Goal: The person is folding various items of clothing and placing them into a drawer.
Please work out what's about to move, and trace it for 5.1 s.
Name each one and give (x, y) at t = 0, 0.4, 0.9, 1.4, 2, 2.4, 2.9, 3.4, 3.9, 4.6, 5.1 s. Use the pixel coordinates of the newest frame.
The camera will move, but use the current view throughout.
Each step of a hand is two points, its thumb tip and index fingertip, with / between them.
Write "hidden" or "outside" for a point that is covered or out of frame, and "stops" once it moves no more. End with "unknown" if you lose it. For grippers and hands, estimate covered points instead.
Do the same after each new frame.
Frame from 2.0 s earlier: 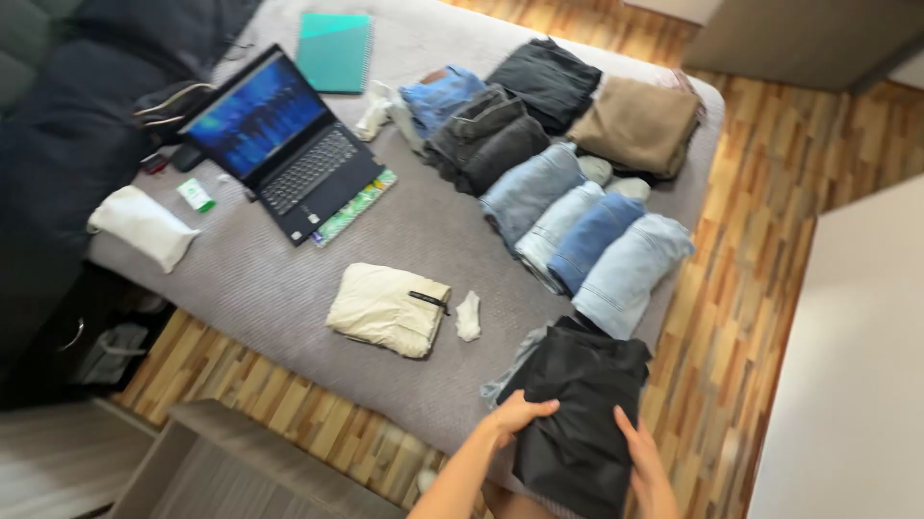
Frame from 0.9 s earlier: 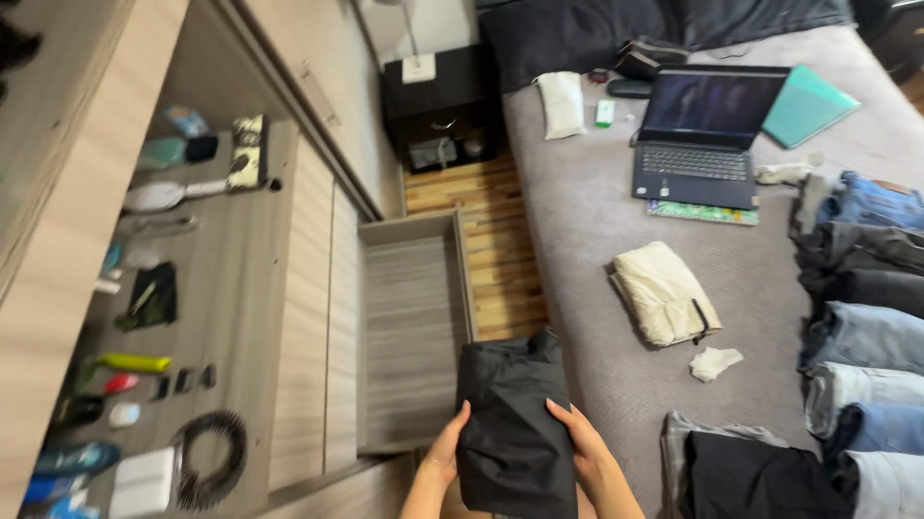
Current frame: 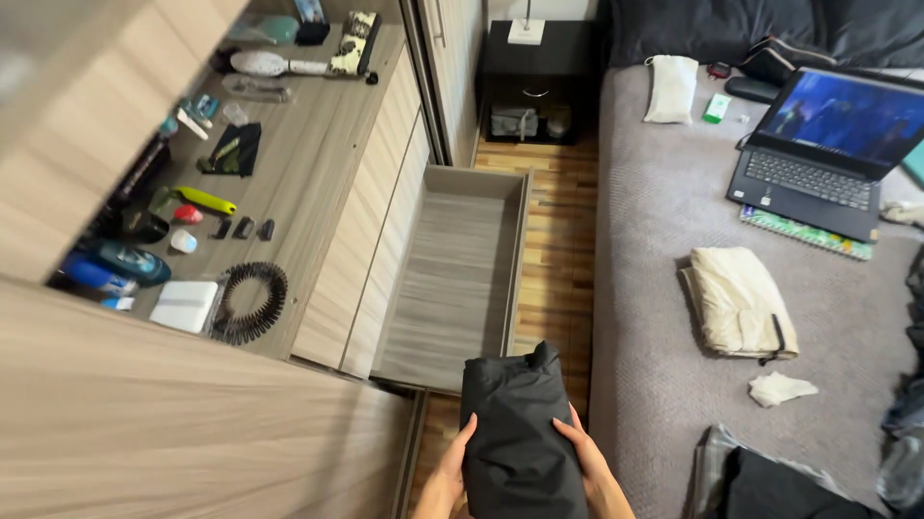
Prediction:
folded black leather-look pants: (521, 438) (500, 415) (486, 389) (472, 347) (479, 355) (481, 364) (493, 357) stops
left hand: (473, 414)/(500, 430) (459, 400)/(480, 402) (446, 393)/(448, 379) (441, 355)/(436, 330) (456, 337)/(462, 344) (465, 358)/(458, 356) (463, 306)/(455, 302) (489, 294)/(481, 280) (507, 311)/(512, 292) (520, 263)/(519, 247) (508, 225)/(508, 212)
right hand: (555, 421)/(554, 398) (524, 404)/(524, 383) (511, 394)/(508, 369) (495, 345)/(494, 335) (492, 349)/(503, 339) (483, 370)/(493, 349) (493, 329)/(496, 314) (500, 326)/(507, 303) (499, 320)/(506, 301) (501, 289)/(510, 269) (506, 301)/(515, 280)

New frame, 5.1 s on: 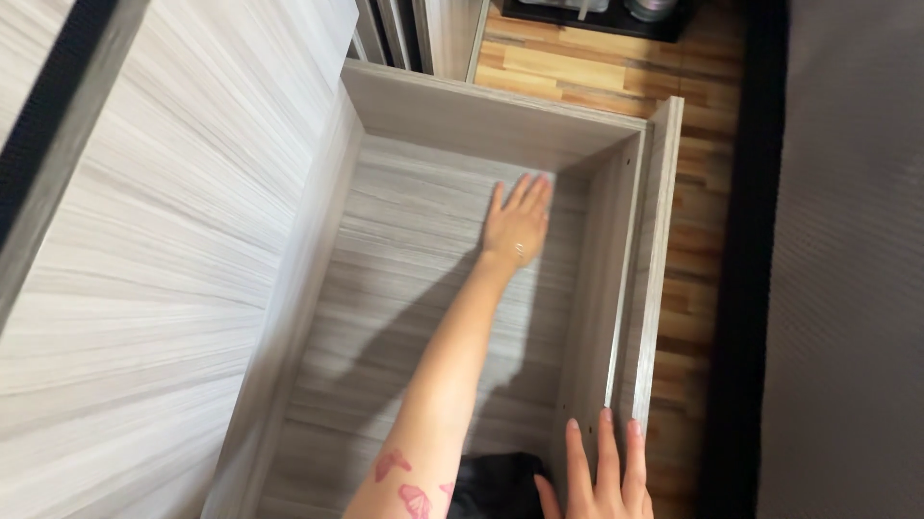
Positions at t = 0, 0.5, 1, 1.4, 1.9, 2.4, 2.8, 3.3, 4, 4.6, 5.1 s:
folded black leather-look pants: (498, 490) (498, 490) (498, 490) (498, 490) (498, 490) outside (463, 514) (456, 509) outside outside outside
left hand: (545, 217)/(548, 184) (424, 191)/(412, 159) (429, 260)/(415, 228) (455, 291)/(491, 264) outside outside (439, 510)/(401, 480) outside/(427, 518) outside outside outside
right hand: (542, 472)/(573, 422) (544, 472)/(573, 420) (543, 463)/(576, 408) (542, 473)/(576, 423) outside/(490, 504) outside/(497, 507) outside outside outside outside outside

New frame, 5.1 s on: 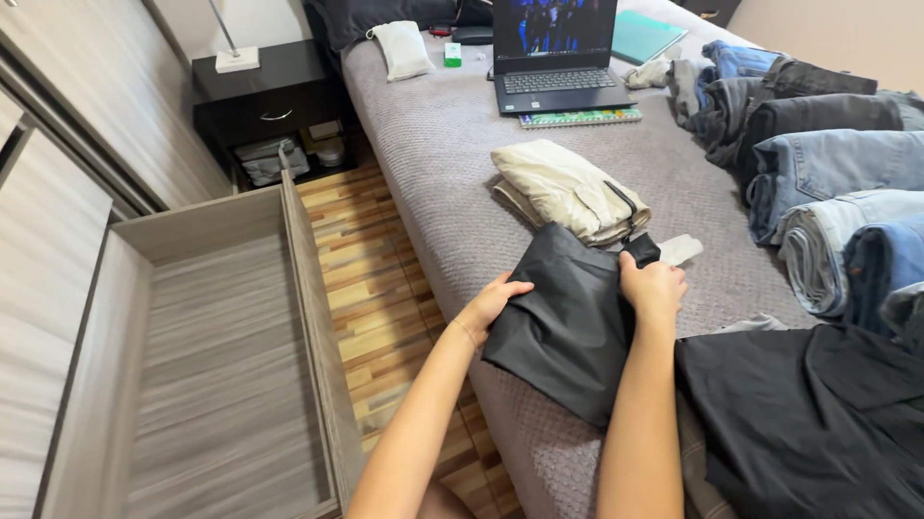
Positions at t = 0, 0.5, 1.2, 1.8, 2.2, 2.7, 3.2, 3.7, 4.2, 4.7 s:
white cleaning wipe: (679, 249) (695, 211) (505, 255) (299, 397) (241, 429) (266, 441) (306, 453) (309, 403) (297, 312) (288, 259)
left hand: (530, 285)/(535, 275) (552, 268)/(525, 238) (490, 283)/(482, 246) (301, 370)/(302, 366) (200, 420)/(206, 419) (252, 434)/(249, 419) (339, 464)/(338, 422) (346, 401)/(342, 371) (328, 308)/(323, 286) (316, 254)/(313, 237)
right hand: (621, 256)/(661, 271) (616, 236)/(678, 228) (493, 276)/(506, 264) (321, 373)/(327, 362) (277, 380)/(289, 392) (296, 389)/(295, 369) (314, 362)/(317, 321) (312, 352)/(316, 317) (308, 319)/(312, 287) (303, 284)/(310, 256)

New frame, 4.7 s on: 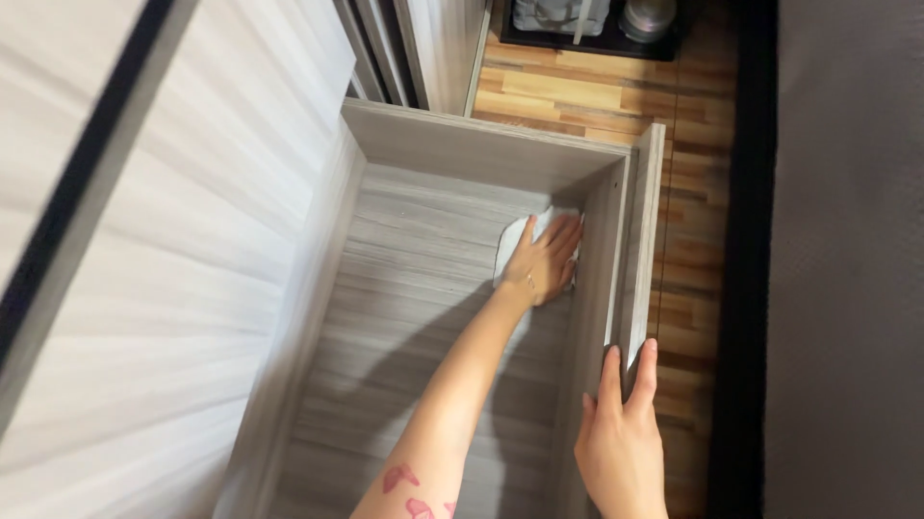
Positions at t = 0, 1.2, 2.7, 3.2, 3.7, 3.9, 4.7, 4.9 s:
white cleaning wipe: (531, 251) (388, 216) (366, 394) outside (469, 503) (471, 486) outside outside
left hand: (573, 262)/(580, 228) (408, 205)/(390, 177) (392, 376)/(348, 361) (345, 487)/(304, 517) (486, 480)/(478, 461) (501, 458)/(491, 467) outside outside
right hand: (584, 397)/(615, 347) (564, 294)/(598, 239) (548, 360)/(576, 314) (529, 470)/(556, 428) (531, 494)/(556, 456) (534, 505)/(559, 467) outside outside

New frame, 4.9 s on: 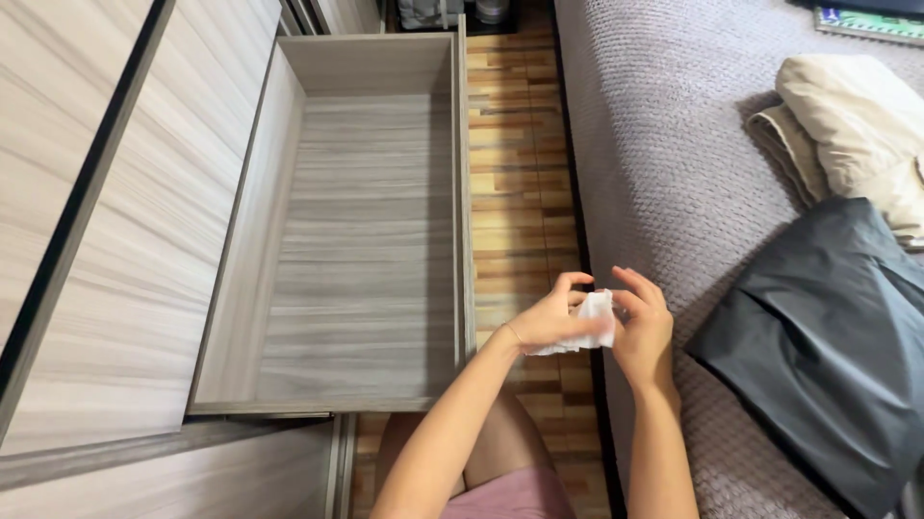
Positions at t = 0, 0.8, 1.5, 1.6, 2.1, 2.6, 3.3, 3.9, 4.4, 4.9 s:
white cleaning wipe: (588, 323) (594, 311) (526, 291) (483, 278) (372, 251) (376, 229) (311, 277) (296, 328) (347, 331) (429, 351)
left hand: (602, 307)/(609, 292) (535, 384)/(535, 375) (546, 345)/(543, 336) (499, 314)/(479, 289) (314, 323)/(301, 314) (286, 299)/(287, 302) (283, 293)/(286, 298) (284, 300)/(285, 308) (285, 307)/(286, 318) (287, 318)/(291, 328)
right hand: (605, 309)/(606, 294) (617, 300)/(623, 295) (547, 296)/(544, 281) (510, 286)/(508, 266) (411, 251)/(422, 208) (364, 235)/(391, 209) (302, 299)/(295, 268) (308, 358)/(291, 350) (360, 353)/(339, 356) (431, 356)/(441, 359)

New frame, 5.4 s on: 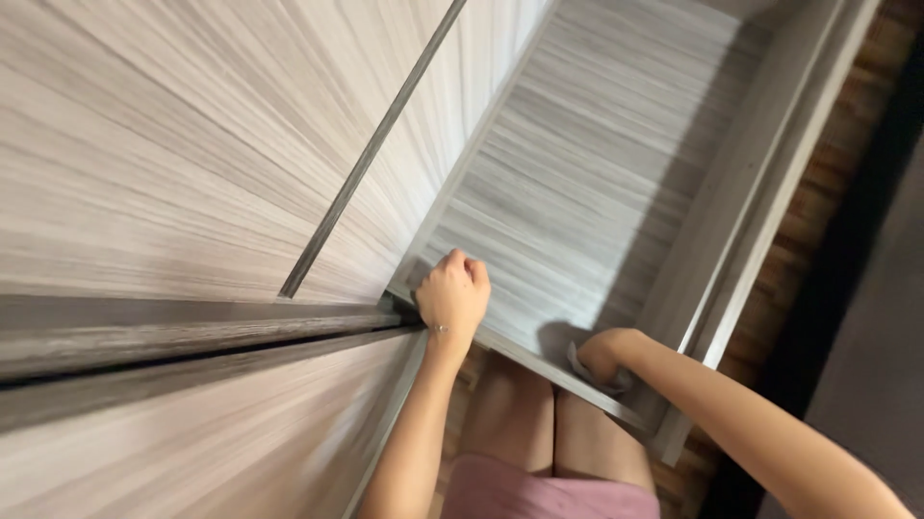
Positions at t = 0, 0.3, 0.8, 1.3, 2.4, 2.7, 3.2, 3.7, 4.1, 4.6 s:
white cleaning wipe: (589, 366) (590, 372) (694, 468) outside outside outside outside hidden hidden hidden
left hand: (471, 259)/(467, 268) (470, 262)/(466, 270) (554, 307)/(554, 312) (754, 515)/(754, 509) (710, 499)/(735, 481) outside/(763, 490) (857, 463)/(850, 453) outside outside outside
right hand: (605, 384)/(599, 381) (609, 382)/(600, 381) (662, 439)/(634, 426) (772, 513)/(754, 477) outside (751, 511)/(757, 500) outside outside outside outside

